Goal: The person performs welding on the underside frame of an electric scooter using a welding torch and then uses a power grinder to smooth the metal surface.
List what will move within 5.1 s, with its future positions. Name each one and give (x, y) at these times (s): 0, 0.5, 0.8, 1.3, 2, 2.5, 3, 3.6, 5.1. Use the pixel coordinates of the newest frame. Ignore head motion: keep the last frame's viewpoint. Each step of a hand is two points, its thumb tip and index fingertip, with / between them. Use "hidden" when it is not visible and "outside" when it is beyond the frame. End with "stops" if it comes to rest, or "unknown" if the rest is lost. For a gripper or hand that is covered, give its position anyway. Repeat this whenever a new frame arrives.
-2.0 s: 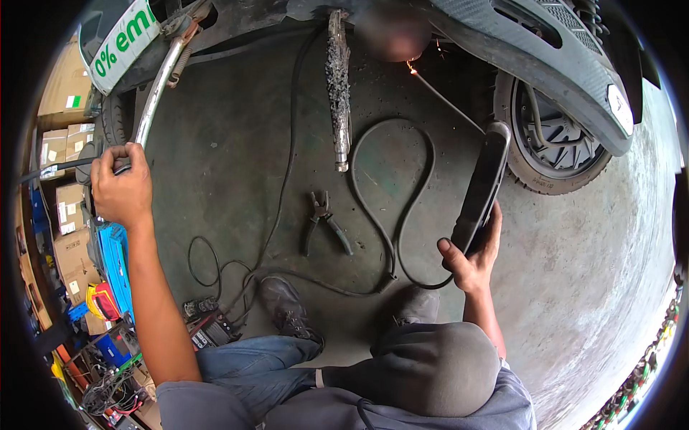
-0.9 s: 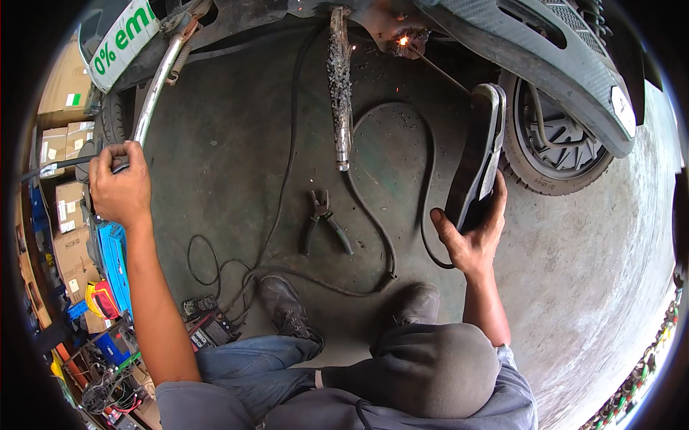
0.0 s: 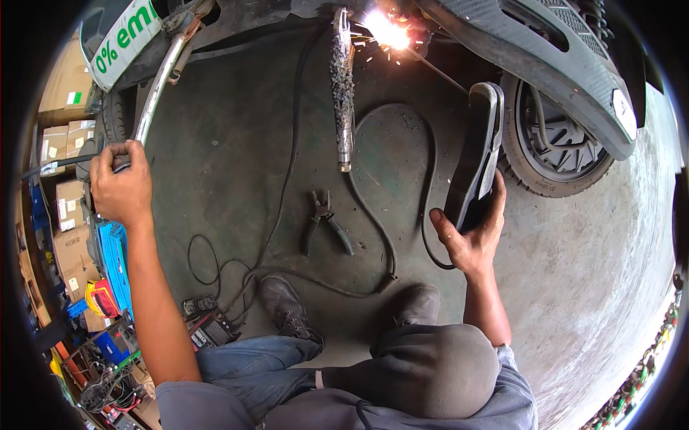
black welding electrode holder with rod: (476, 158) (472, 158) (493, 172) (490, 156) (499, 146) (466, 47) (452, 127) (503, 73) (481, 76)
left hand: (126, 142)/(123, 151) (128, 141)/(123, 152) (128, 142)/(123, 151) (127, 142)/(124, 152) (129, 141)/(126, 150) (149, 138)/(142, 143) (150, 131)/(143, 142) (144, 131)/(141, 140) (144, 130)/(141, 140)
right hand: (435, 213)/(492, 164) (438, 206)/(500, 166) (473, 211)/(482, 169) (445, 209)/(499, 164) (470, 206)/(535, 155) (489, 140)/(505, 32) (487, 218)/(484, 122) (477, 170)/(544, 78) (468, 165)/(518, 67)

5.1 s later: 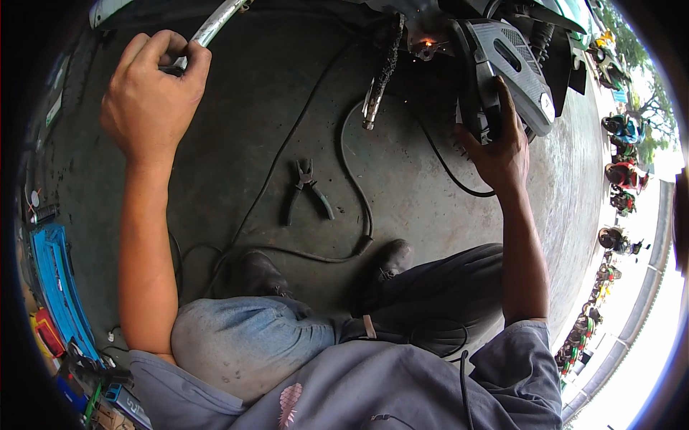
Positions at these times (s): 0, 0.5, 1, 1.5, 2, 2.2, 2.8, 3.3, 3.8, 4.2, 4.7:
black welding electrode holder with rod: (478, 80) (478, 79) (477, 79) (477, 79) (475, 79) (475, 80) (462, 87) (492, 82) (487, 80) stops
right hand: (461, 128)/(500, 79) (462, 128)/(499, 78) (461, 128)/(499, 78) (461, 128)/(500, 78) (461, 128)/(498, 78) (460, 127)/(498, 78) (473, 138)/(484, 82) (472, 134)/(510, 89) (468, 131)/(505, 85) stops

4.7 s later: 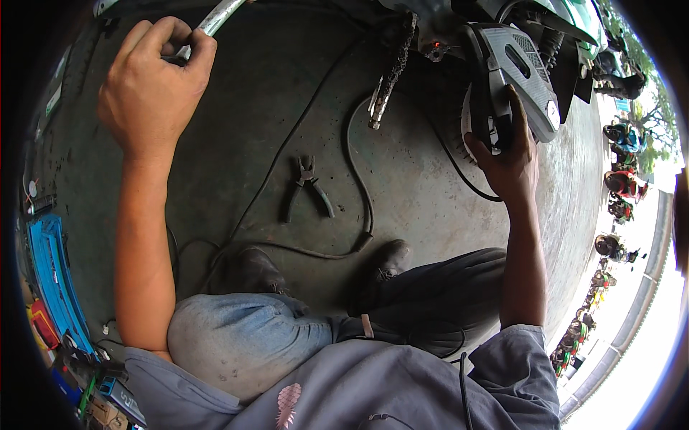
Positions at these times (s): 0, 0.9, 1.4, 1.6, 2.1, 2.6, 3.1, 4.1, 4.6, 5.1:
black welding electrode holder with rod: (491, 85) (509, 97) (500, 97) (497, 97) (496, 97) (495, 97) (495, 96) (506, 107) (493, 108) (493, 99)
spatter-covered locking pliers (ground clamp): (394, 71) (393, 67) (380, 63) (377, 62) (374, 61) (374, 61) (374, 60) (380, 65) stops
left hand: (197, 33)/(180, 41) (380, 120)/(355, 110) (357, 119)/(333, 100) (352, 119)/(329, 98) (344, 115)/(326, 90) (345, 115)/(329, 90) (346, 114)/(329, 90) (303, 15)/outside (231, 24)/outside (232, 22)/outside
right hand: (472, 136)/(511, 90) (485, 146)/(523, 103) (479, 149)/(518, 101) (478, 148)/(516, 100) (478, 146)/(516, 98) (477, 145)/(516, 98) (476, 144)/(512, 104) (486, 152)/(519, 112) (474, 150)/(504, 110) (470, 142)/(515, 98)

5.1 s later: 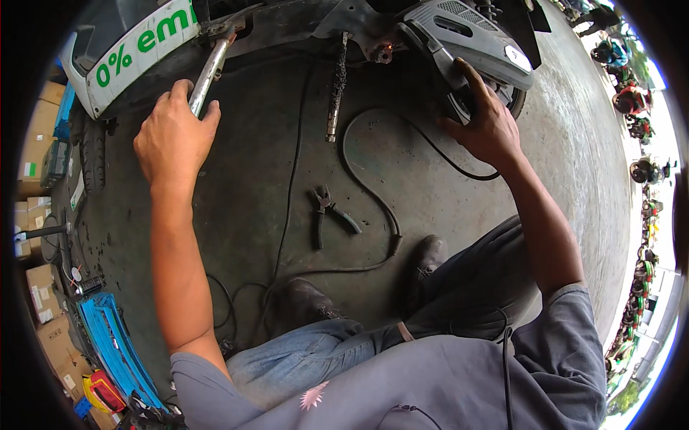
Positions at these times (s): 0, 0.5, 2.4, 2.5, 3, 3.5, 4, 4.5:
black welding electrode holder with rod: (444, 71) (443, 69) (435, 66) (435, 66) (434, 67) (444, 72) (444, 91) (455, 134)
right hand: (443, 119)/(462, 60) (441, 115)/(460, 59) (434, 115)/(455, 59) (434, 115)/(455, 59) (434, 116)/(454, 60) (442, 121)/(456, 71) (468, 133)/(451, 74) (475, 187)/(470, 121)

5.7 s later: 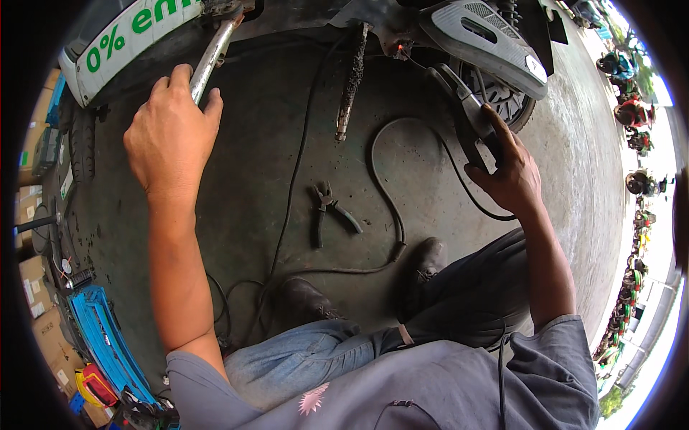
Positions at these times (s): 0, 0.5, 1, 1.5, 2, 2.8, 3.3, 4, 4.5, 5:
black welding electrode holder with rod: (470, 113) (470, 112) (475, 114) (473, 113) (471, 113) (471, 113) (471, 112) (489, 139) (475, 160) (419, 156)
right hand: (476, 168)/(489, 107) (475, 169)/(488, 107) (475, 163)/(489, 112) (474, 166)/(488, 113) (472, 163)/(488, 111) (474, 166)/(490, 108) (474, 167)/(489, 109) (501, 139)/(479, 124) (494, 206)/(484, 150) (435, 198)/(427, 146)

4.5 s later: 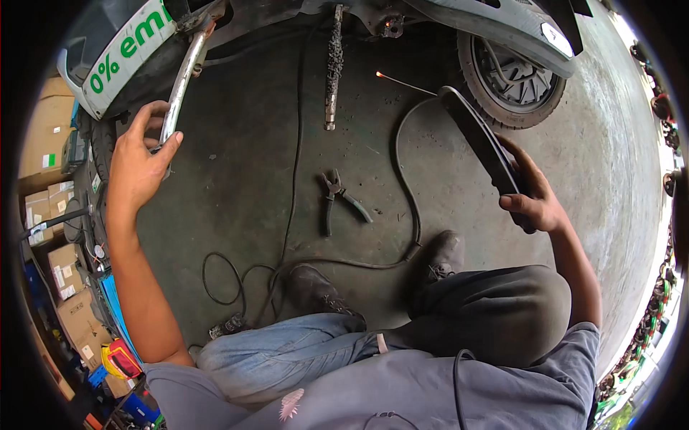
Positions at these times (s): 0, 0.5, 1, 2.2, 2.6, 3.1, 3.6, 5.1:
black welding electrode holder with rod: (483, 147) (422, 142) (422, 125) (415, 146) (439, 133) (444, 116) stops
left hand: (173, 129)/(164, 105) (166, 129)/(151, 129) (163, 134)/(149, 132) stops
right hand: (503, 203)/(497, 134) (439, 190)/(434, 131) (440, 176)/(431, 119) (435, 197)/(426, 138) (458, 182)/(444, 132) (449, 161)/(455, 113) (448, 160)/(455, 113) (438, 165)/(456, 112)

